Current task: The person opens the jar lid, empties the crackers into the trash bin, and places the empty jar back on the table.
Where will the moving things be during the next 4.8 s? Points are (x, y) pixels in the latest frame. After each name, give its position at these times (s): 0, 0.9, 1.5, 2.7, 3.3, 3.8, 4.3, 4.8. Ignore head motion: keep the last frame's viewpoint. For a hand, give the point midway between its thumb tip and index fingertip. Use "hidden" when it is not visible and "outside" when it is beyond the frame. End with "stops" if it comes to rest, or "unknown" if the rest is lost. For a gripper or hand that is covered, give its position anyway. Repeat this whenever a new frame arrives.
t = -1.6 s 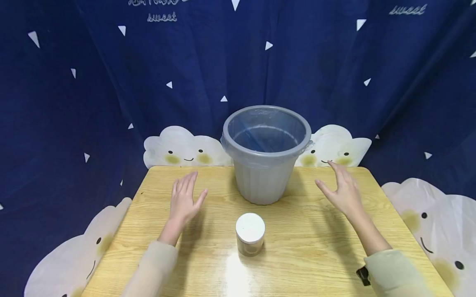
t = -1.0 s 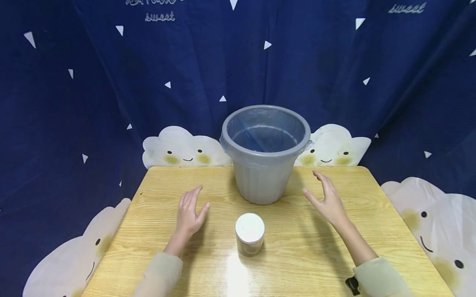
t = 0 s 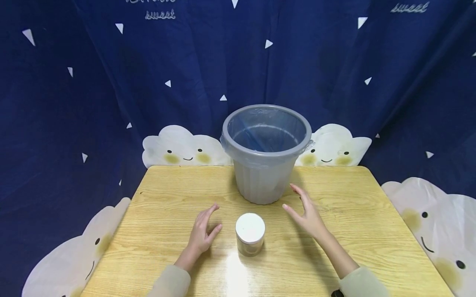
left hand: (221, 215) (235, 225) (243, 231) (247, 233) stops
right hand: (290, 195) (273, 210) (266, 215) (252, 228) stops

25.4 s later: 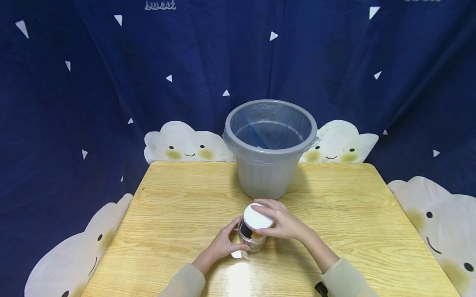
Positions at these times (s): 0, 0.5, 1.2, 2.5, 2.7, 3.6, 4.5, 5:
white round jar lid: (259, 217) (264, 213) (274, 208) (295, 204) (299, 204) (315, 204) (322, 209) (327, 211)
right hand: (256, 219) (262, 215) (272, 210) (292, 205) (296, 204) (312, 204) (320, 208) (324, 210)

